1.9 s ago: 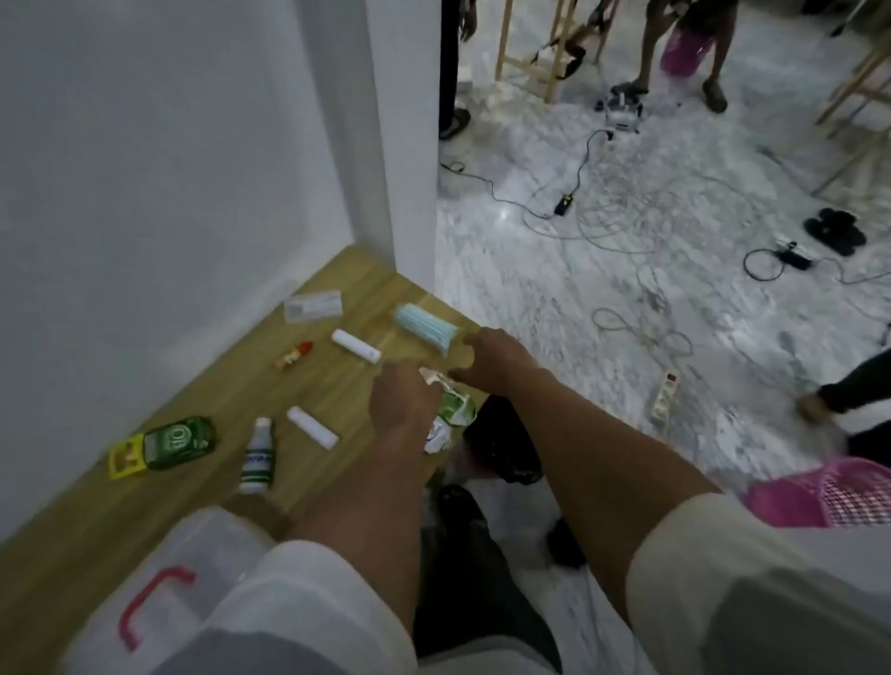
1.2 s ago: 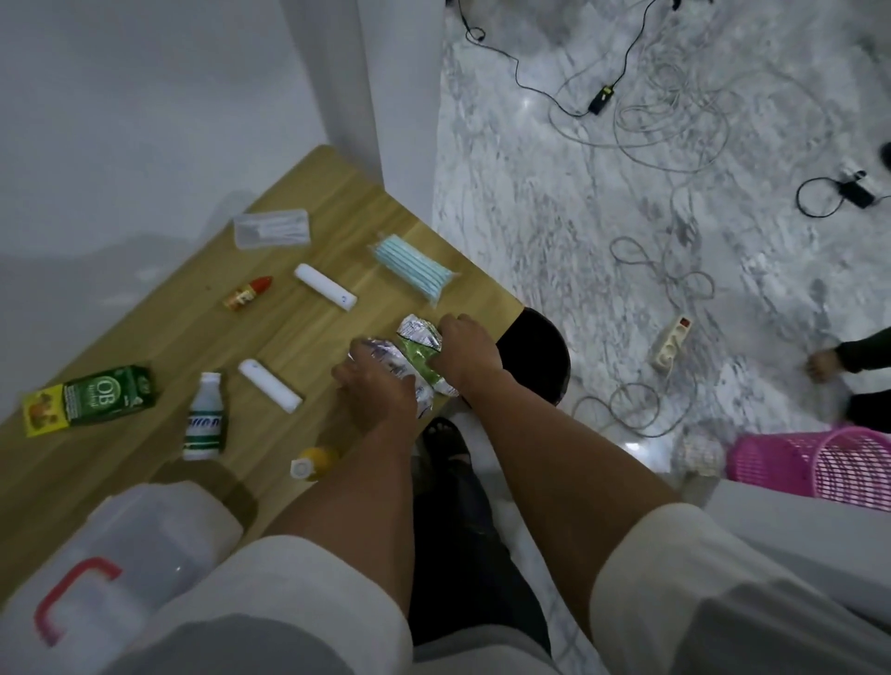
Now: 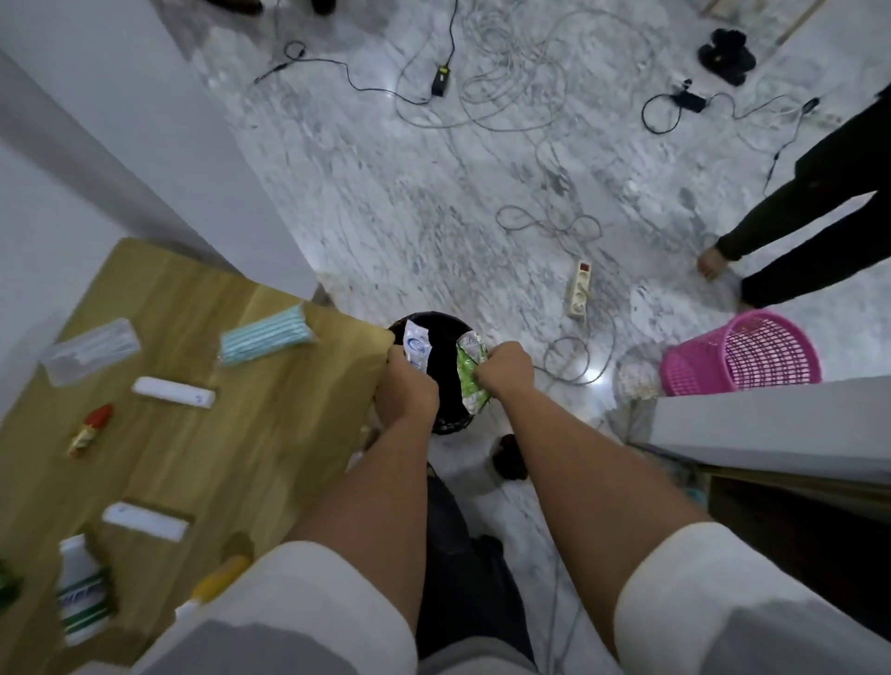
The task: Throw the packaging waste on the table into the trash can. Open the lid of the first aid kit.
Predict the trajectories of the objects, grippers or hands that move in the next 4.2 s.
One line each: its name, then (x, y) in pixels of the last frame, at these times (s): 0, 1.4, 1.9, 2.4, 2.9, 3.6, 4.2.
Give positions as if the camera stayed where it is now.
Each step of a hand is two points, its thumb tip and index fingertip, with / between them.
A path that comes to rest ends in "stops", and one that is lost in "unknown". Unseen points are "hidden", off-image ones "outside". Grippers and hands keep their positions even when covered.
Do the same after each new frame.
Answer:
left hand: (417, 376)/(412, 360) outside outside outside outside outside outside
right hand: (490, 380)/(498, 371) outside outside outside outside outside outside

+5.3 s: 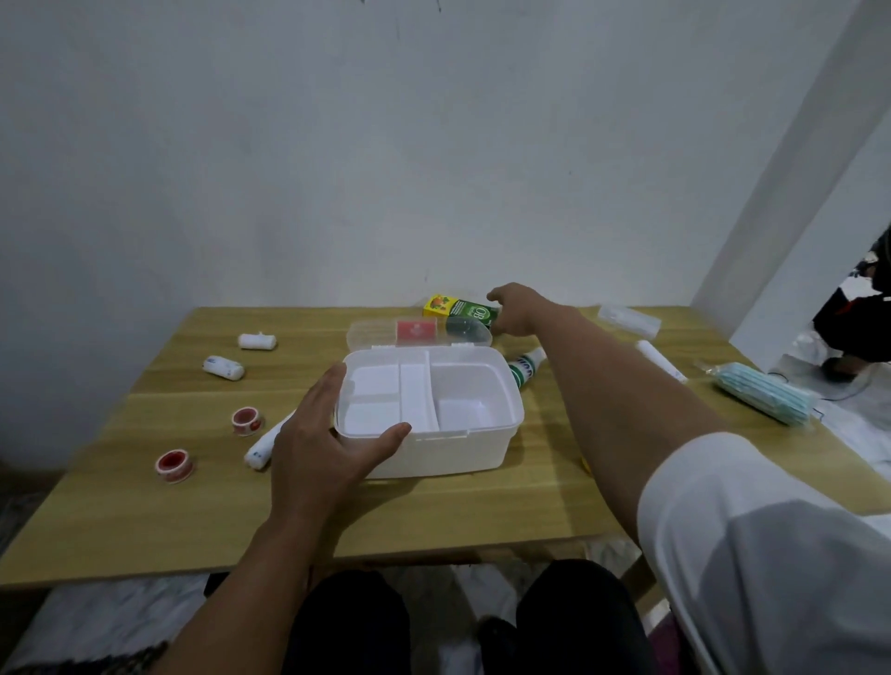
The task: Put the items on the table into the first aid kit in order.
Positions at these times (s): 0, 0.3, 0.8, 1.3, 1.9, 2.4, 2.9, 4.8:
green and yellow medicine box: (461, 310) (460, 308) (500, 302) (496, 373) (484, 378) (452, 393) (441, 402) (449, 404)
small clear plastic case: (629, 320) (629, 320) hidden hidden hidden hidden hidden (623, 300)
left hand: (402, 427)/(338, 364) (401, 425)/(338, 364) (406, 427)/(352, 363) (406, 427)/(359, 368) (404, 438)/(352, 367) (405, 437)/(347, 364) (402, 436)/(343, 361) (388, 451)/(346, 371)
right hand: (491, 333)/(493, 299) (480, 337)/(483, 319) (530, 321)/(534, 288) (542, 370)/(519, 334) (526, 370)/(501, 333) (470, 404)/(463, 367) (448, 418)/(436, 396) (631, 318)/(650, 301)

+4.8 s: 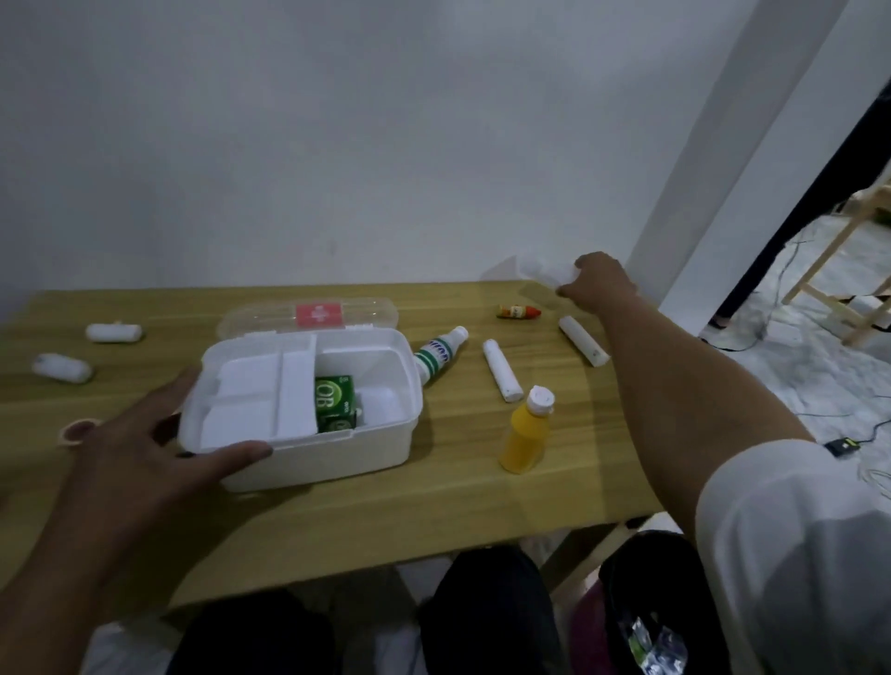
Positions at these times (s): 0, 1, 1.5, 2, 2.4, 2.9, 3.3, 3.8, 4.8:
small clear plastic case: (547, 273) (370, 364) (338, 385) (329, 386) (327, 384) (327, 396) (326, 406) (326, 406) hidden
pack of blue face masks: (735, 461) (735, 461) (735, 461) (735, 461) (735, 461) (735, 461) (735, 461) (685, 376) (347, 438)
right hand: (557, 292)/(577, 274) (416, 371)/(412, 323) (360, 410)/(373, 358) (333, 409)/(352, 370) (331, 403)/(352, 373) (325, 396)/(336, 355) (588, 256)/(594, 255) (673, 417)/(694, 374) (406, 364)/(390, 331)

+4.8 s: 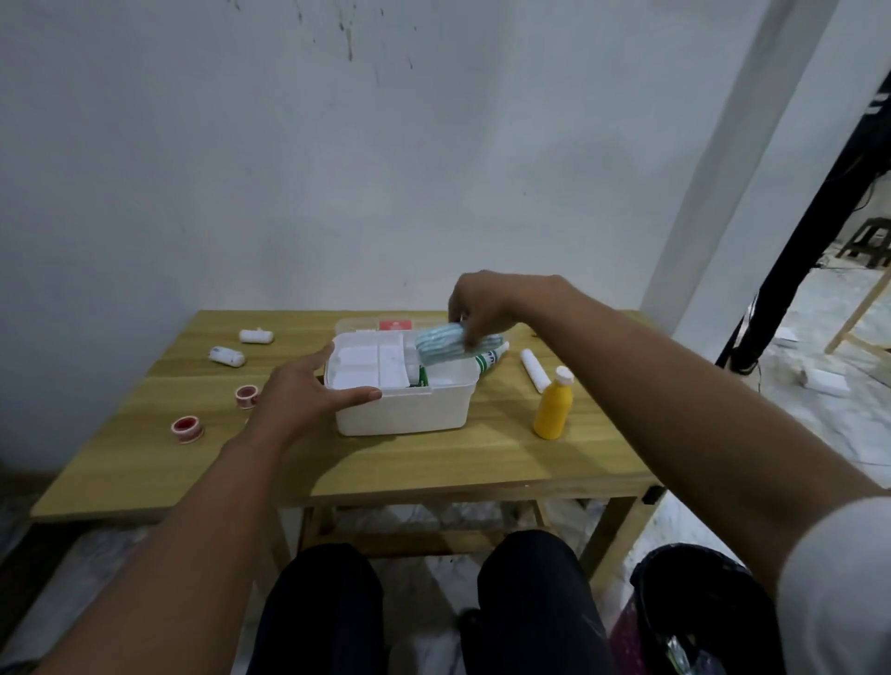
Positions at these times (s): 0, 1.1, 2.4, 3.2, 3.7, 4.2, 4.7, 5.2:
pack of blue face masks: (457, 342) (416, 381) hidden hidden hidden hidden hidden hidden
small bottle with red pointed cap: (549, 332) (549, 332) (549, 332) (544, 331) (536, 328) (461, 324) (454, 352) (447, 378)
right hand: (469, 346)/(457, 327) (424, 388)/(420, 378) (506, 304)/(502, 303) (554, 351)/(547, 322) (540, 335)/(542, 327) (469, 323)/(466, 312) (441, 380)/(436, 374) (439, 382)/(438, 375)

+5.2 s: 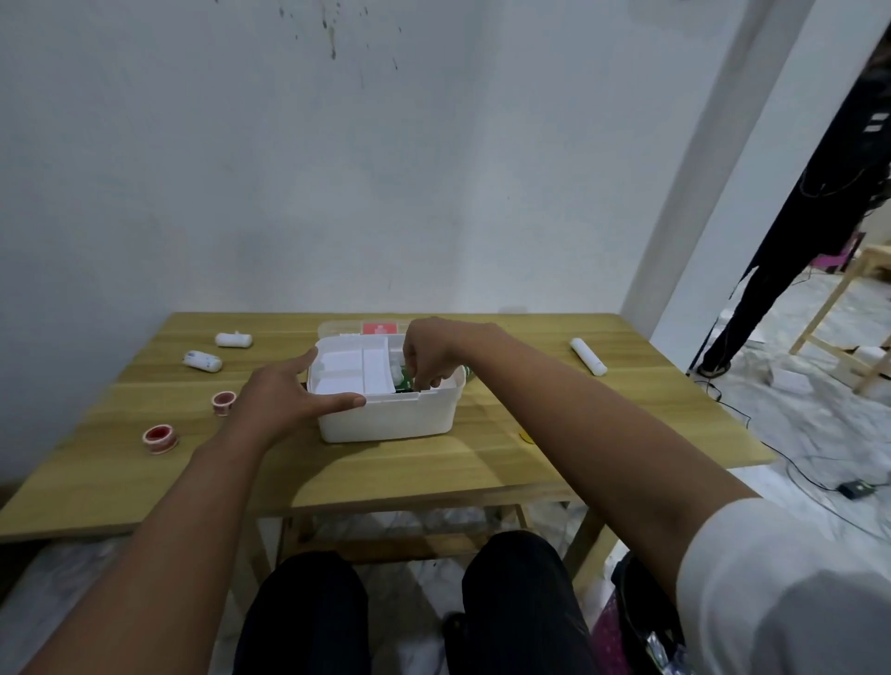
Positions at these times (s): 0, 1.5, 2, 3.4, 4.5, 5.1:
yellow bottle with white cap: (525, 434) (442, 311) (423, 366) (421, 359) stops
white bottle with green label: (473, 360) (473, 360) (473, 360) (473, 335) (432, 358) (439, 367)
right hand: (424, 386)/(424, 379) (446, 306)/(451, 287) (418, 369)/(425, 340) (467, 319)/(481, 317) (425, 364)/(439, 341) (426, 323)/(460, 339)

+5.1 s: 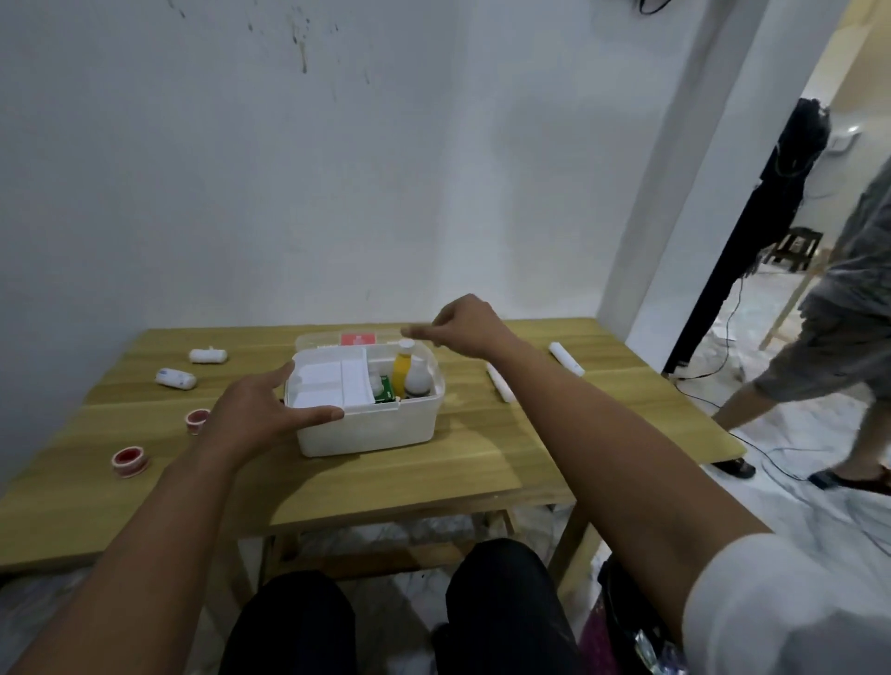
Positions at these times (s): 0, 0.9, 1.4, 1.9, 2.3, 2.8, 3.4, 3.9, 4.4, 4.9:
long white gauze roll: (500, 383) (505, 373) (533, 355) (548, 356) (543, 355) (478, 317) (423, 344) (416, 357) (422, 368) (412, 376)
long white gauze roll: (567, 359) (567, 359) (561, 356) (556, 354) (551, 352) (485, 312) (430, 338) (425, 351) (432, 363) (425, 371)
right hand: (404, 332)/(439, 348) (488, 379)/(529, 354) (523, 346)/(541, 354) (541, 353)/(553, 355) (536, 349)/(552, 353) (468, 317)/(479, 320) (413, 338)/(426, 315) (407, 352)/(421, 333) (416, 384)/(433, 355) (405, 381)/(436, 379)

